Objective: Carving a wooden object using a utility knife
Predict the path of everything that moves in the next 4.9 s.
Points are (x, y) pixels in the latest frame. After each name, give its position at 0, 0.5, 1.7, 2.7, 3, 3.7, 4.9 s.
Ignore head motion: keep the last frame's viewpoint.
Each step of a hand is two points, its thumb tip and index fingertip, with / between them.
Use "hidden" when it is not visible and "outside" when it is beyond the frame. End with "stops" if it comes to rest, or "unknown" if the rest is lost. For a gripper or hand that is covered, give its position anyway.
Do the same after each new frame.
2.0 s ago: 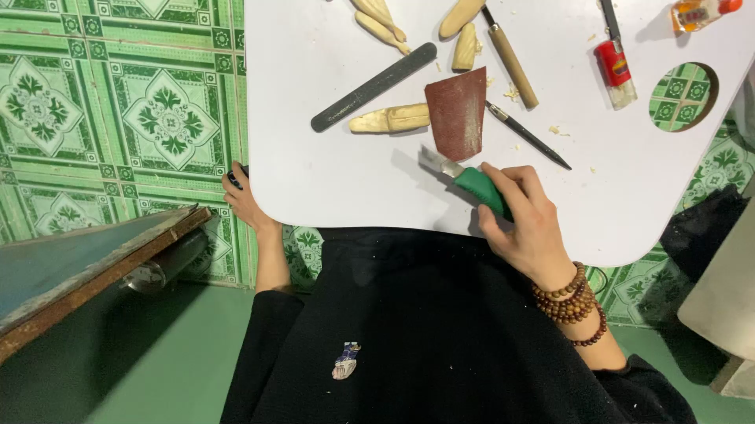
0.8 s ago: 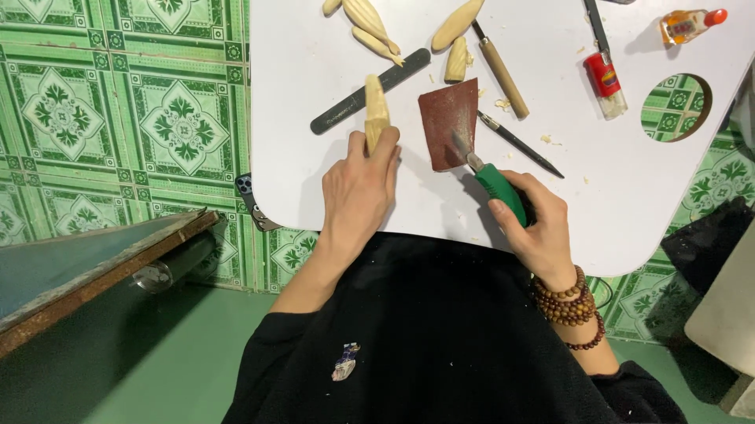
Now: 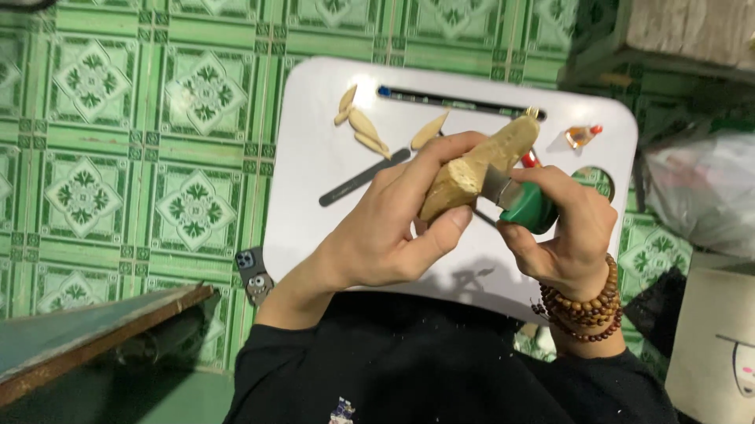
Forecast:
green-handled utility knife: (521, 200) (504, 187) (519, 204) (501, 201) (505, 202) (507, 189) (508, 187)
large pale wooden carving piece: (474, 171) (491, 127) (502, 164) (480, 167) (482, 165) (483, 158) (488, 129)
left hand: (465, 212)/(484, 146) (511, 206)/(489, 81) (544, 239)/(504, 129) (546, 229)/(489, 142) (557, 241)/(494, 146) (551, 210)/(483, 142) (506, 200)/(511, 89)
right hand: (509, 222)/(522, 176) (500, 176)/(518, 162) (513, 200)/(518, 195) (501, 188)/(501, 191) (506, 212)/(504, 195) (521, 194)/(521, 193) (510, 175)/(520, 169)

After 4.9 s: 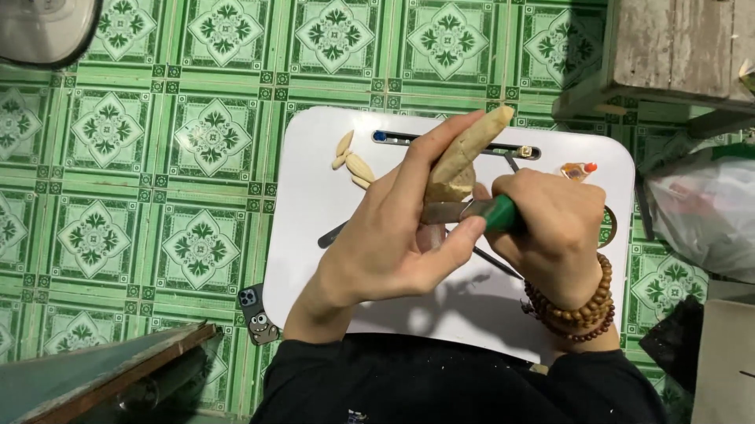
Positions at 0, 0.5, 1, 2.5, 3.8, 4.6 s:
green-handled utility knife: (486, 212) (495, 215) (502, 219) (529, 194) (517, 213) (506, 219)
large pale wooden carving piece: (462, 159) (471, 164) (481, 169) (466, 176) (465, 189) (467, 192)
left hand: (480, 224)/(476, 123) (489, 236)/(471, 128) (502, 241)/(480, 123) (472, 207)/(485, 128) (506, 246)/(476, 163) (496, 227)/(469, 170)
right hand: (486, 201)/(496, 195) (497, 174)/(513, 205) (499, 181)/(519, 207) (520, 209)/(522, 148) (494, 234)/(501, 195) (488, 236)/(479, 204)

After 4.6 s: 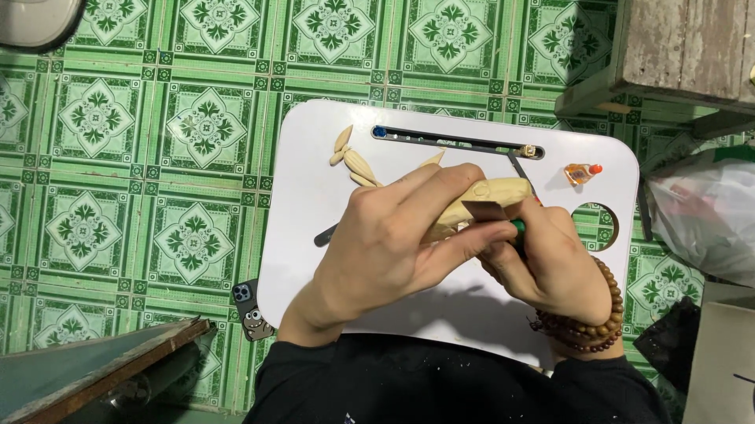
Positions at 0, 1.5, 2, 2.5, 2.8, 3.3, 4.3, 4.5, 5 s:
green-handled utility knife: (511, 225) (523, 225) (513, 219) (509, 219) (501, 220) (530, 224) (506, 219) (509, 216) (504, 208)
large pale wooden carving piece: (474, 201) (483, 203) (473, 200) (471, 203) (471, 201) (482, 192) (469, 194) (469, 195) (456, 180)
left hand: (503, 240)/(477, 178) (514, 245)/(488, 176) (500, 230)/(485, 164) (496, 232)/(485, 167) (493, 235)/(488, 168) (497, 249)/(496, 127) (509, 265)/(481, 137) (488, 235)/(490, 147) (481, 223)/(472, 133)
right hand: (491, 243)/(483, 208) (495, 238)/(502, 216) (486, 238)/(484, 214) (484, 240)/(486, 223) (480, 239)/(488, 234) (542, 249)/(528, 180) (505, 256)/(499, 172) (505, 244)/(509, 163) (501, 235)/(520, 151)

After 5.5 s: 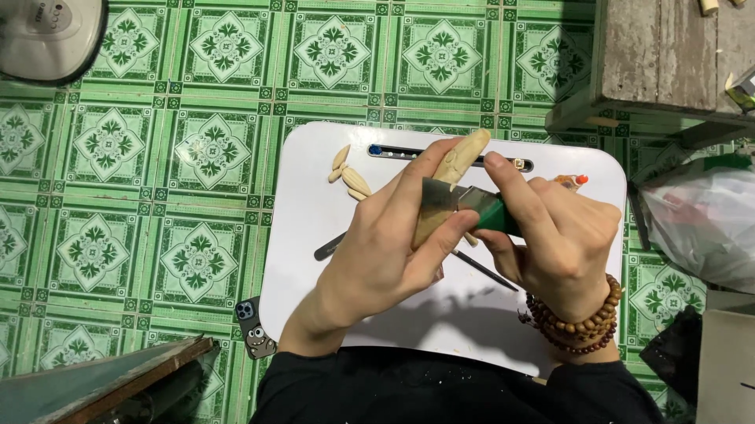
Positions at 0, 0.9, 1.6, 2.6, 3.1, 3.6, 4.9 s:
green-handled utility knife: (486, 208) (492, 215) (516, 222) (505, 219) (537, 226) (547, 208) (544, 232)
large pale wooden carving piece: (447, 184) (445, 198) (451, 217) (407, 194) (430, 201) (488, 200) (481, 207)
left hand: (468, 218)/(452, 142) (478, 229)/(444, 171) (480, 246)/(460, 193) (466, 250)/(423, 158) (445, 219)/(455, 168) (458, 199)/(473, 148) (454, 209)/(445, 197)
right hand: (479, 230)/(499, 155) (492, 241)/(501, 164) (499, 250)/(523, 182) (496, 244)/(513, 177) (485, 247)/(492, 198) (480, 234)/(502, 181) (483, 247)/(481, 193)

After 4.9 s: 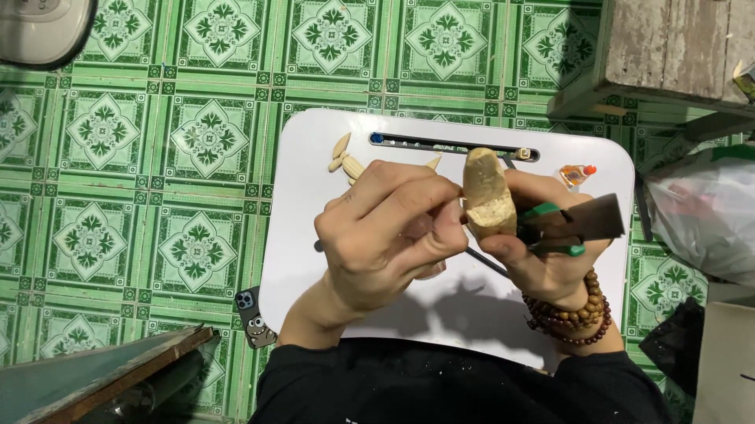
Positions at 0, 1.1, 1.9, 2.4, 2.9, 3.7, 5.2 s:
green-handled utility knife: (554, 226) (555, 216) (542, 216) (550, 185) (525, 186) (507, 203) (543, 182)
large pale wooden carving piece: (488, 200) (491, 180) (472, 189) (499, 171) (452, 166) (458, 177) (415, 167)
left hand: (463, 203)/(453, 190) (468, 175)/(460, 170) (437, 150)/(444, 157) (509, 231)/(510, 135) (485, 216)/(474, 118) (498, 220)/(453, 158) (455, 190)/(422, 136)
right hand: (491, 241)/(488, 185) (486, 214)/(509, 173) (484, 227)/(476, 177) (507, 217)/(499, 158) (515, 214)/(527, 140) (505, 230)/(537, 154) (539, 195)/(507, 153)

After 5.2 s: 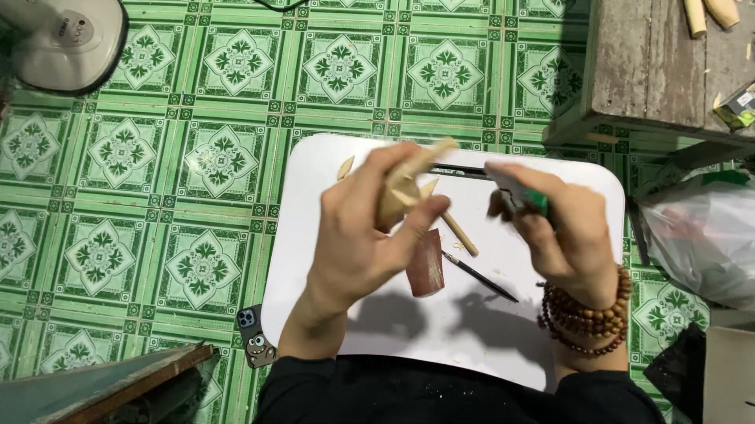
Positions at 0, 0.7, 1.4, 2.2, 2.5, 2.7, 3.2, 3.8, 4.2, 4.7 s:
green-handled utility knife: (526, 198) (506, 242) (495, 234) (502, 240) (495, 238) (502, 230) (494, 236) (496, 239) (500, 245) (494, 250)
large pale wooden carving piece: (408, 181) (459, 219) (453, 210) (457, 215) (456, 211) (464, 205) (461, 206) (463, 208) (465, 209) (474, 208)
left hand: (444, 202)/(415, 155) (493, 254)/(461, 200) (484, 237)/(453, 190) (491, 244)/(456, 193) (487, 236)/(461, 191) (492, 232)/(469, 182) (489, 233)/(461, 174) (498, 242)/(461, 176) (503, 248)/(456, 178) (499, 245)/(465, 174)
right hand: (523, 210)/(494, 172) (495, 256)/(510, 216) (482, 244)/(475, 211) (489, 251)/(487, 219) (485, 248)/(480, 220) (491, 245)/(492, 216) (483, 250)/(481, 220) (483, 253)/(481, 221) (490, 255)/(494, 221) (485, 256)/(474, 250)

